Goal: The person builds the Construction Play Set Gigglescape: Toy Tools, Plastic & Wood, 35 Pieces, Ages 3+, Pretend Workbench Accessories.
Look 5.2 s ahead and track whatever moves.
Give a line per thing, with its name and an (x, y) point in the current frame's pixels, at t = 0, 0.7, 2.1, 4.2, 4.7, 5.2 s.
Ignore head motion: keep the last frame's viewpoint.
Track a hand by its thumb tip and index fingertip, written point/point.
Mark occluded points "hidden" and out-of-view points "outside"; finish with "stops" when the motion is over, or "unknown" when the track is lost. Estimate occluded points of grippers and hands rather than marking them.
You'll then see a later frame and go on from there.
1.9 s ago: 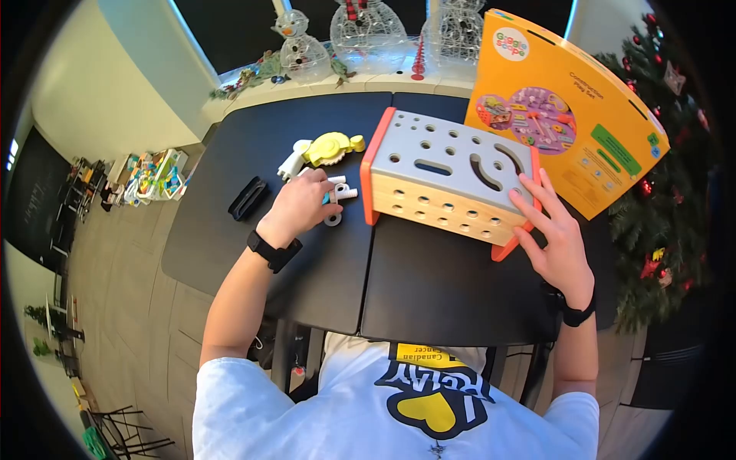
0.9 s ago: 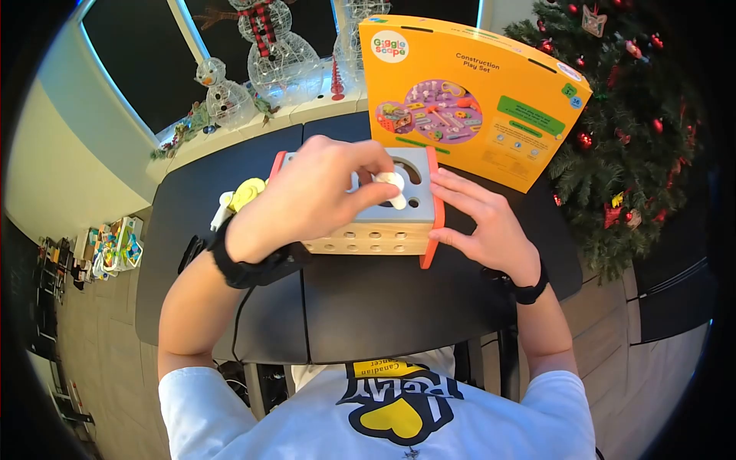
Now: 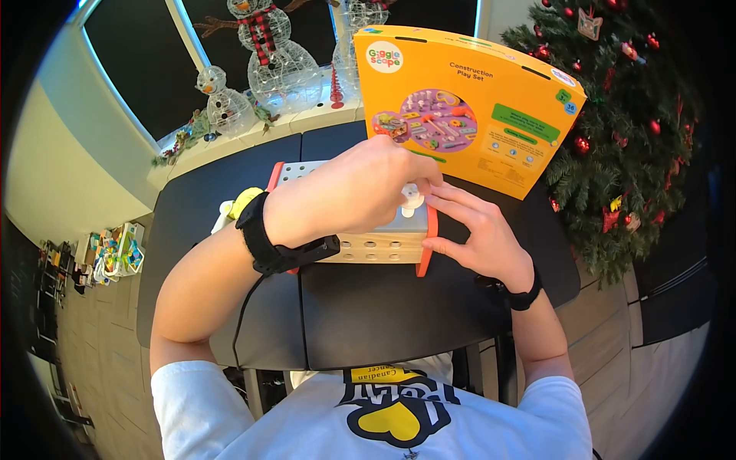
left hand: (402, 195)/(424, 181) (414, 195)/(414, 186) (407, 208)/(406, 193) (407, 207)/(402, 193) (410, 202)/(403, 189) (411, 202)/(409, 190)

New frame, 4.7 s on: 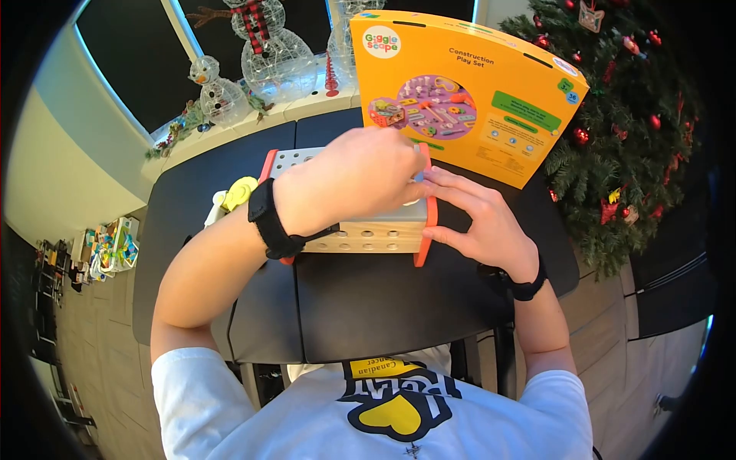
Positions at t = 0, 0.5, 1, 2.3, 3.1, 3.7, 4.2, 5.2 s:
left hand: (409, 190)/(401, 176) (410, 190)/(408, 178) (414, 199)/(411, 183) (418, 203)/(410, 190) (411, 205)/(417, 197) (400, 209)/(401, 203) (407, 203)/(406, 197) (393, 201)/(388, 186)

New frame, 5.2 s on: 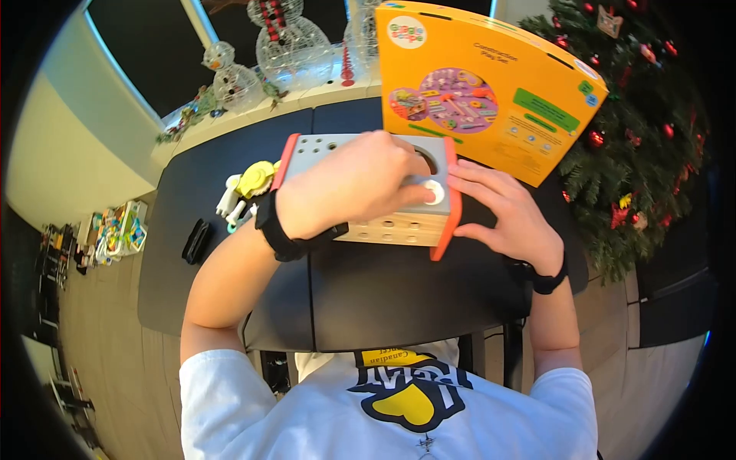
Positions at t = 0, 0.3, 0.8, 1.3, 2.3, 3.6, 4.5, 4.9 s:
wooden toy toolbox with orange ends: (368, 192) (379, 201) (387, 199) (388, 197) (394, 190) (390, 198) (391, 224) (385, 223)
white toy bolt: (431, 192) (441, 219) (432, 228) (431, 226) (430, 223) hidden (409, 178) (392, 186)
gray toy bolt: hidden hidden (246, 218) (331, 235) (376, 225) (430, 166) (390, 187) (379, 198)
left hand: (418, 189)/(413, 174) (288, 142)/(283, 136) (242, 229)/(232, 226) (316, 252)/(312, 232) (315, 178)/(294, 154) (315, 245)/(311, 152) (310, 261)/(335, 191) (318, 265)/(325, 216)
right hand: (461, 235)/(452, 182) (455, 260)/(466, 214) (430, 280)/(450, 232) (430, 274)/(437, 211) (465, 260)/(483, 242) (482, 278)/(474, 208) (492, 189)/(465, 161) (458, 162)/(443, 138)

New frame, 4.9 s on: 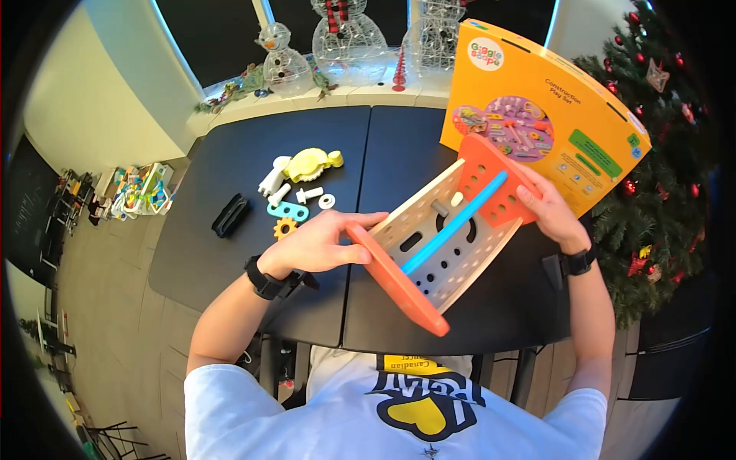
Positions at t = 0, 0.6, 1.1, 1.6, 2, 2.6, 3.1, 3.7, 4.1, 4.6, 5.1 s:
wooden toy toolbox with orange ends: (443, 233) (432, 225) (424, 216) (424, 216) (424, 216) (435, 221) stops
white toy bolt: (457, 199) (426, 187) (421, 181) (422, 183) (422, 184) (422, 186) (423, 185) (428, 186) stops
gray toy bolt: (439, 208) (416, 202) (412, 198) (414, 200) (415, 201) stops
gray toy nut: hidden (314, 234) (388, 184) (434, 199) (448, 197) (434, 201) (427, 204) stops
left hand: (377, 263)/(384, 216) (311, 241)/(316, 225) (378, 194)/(385, 174) (425, 203)/(424, 191) (420, 188)/(418, 187) (410, 190)/(392, 193) stops
right hand: (518, 188)/(504, 163) (477, 164)/(465, 134) (446, 189)/(440, 155) (442, 209)/(437, 189) (457, 208)/(458, 184) (453, 206)/(454, 201) (427, 198)/(432, 205) (424, 214)/(437, 203) stops

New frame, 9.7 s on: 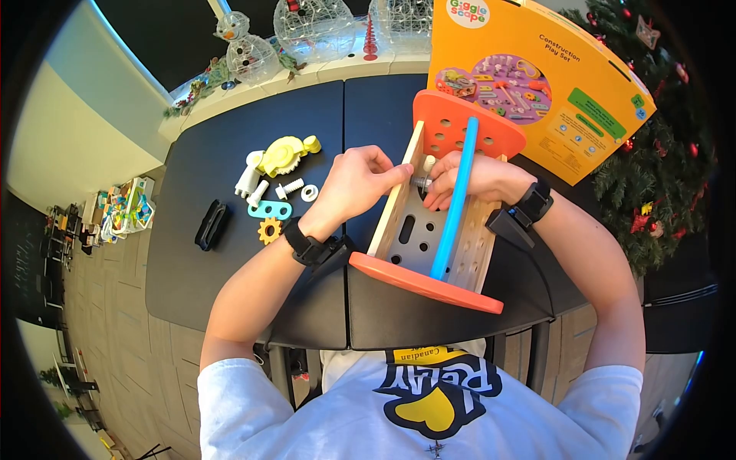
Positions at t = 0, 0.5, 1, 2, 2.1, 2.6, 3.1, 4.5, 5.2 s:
right hand: (423, 183)/(426, 189) (422, 176)/(430, 190) (422, 176)/(433, 198) (416, 180)/(429, 190) (416, 174)/(429, 193) (417, 173)/(426, 192) (415, 170)/(428, 191) (416, 161)/(429, 189) (420, 174)/(429, 192)

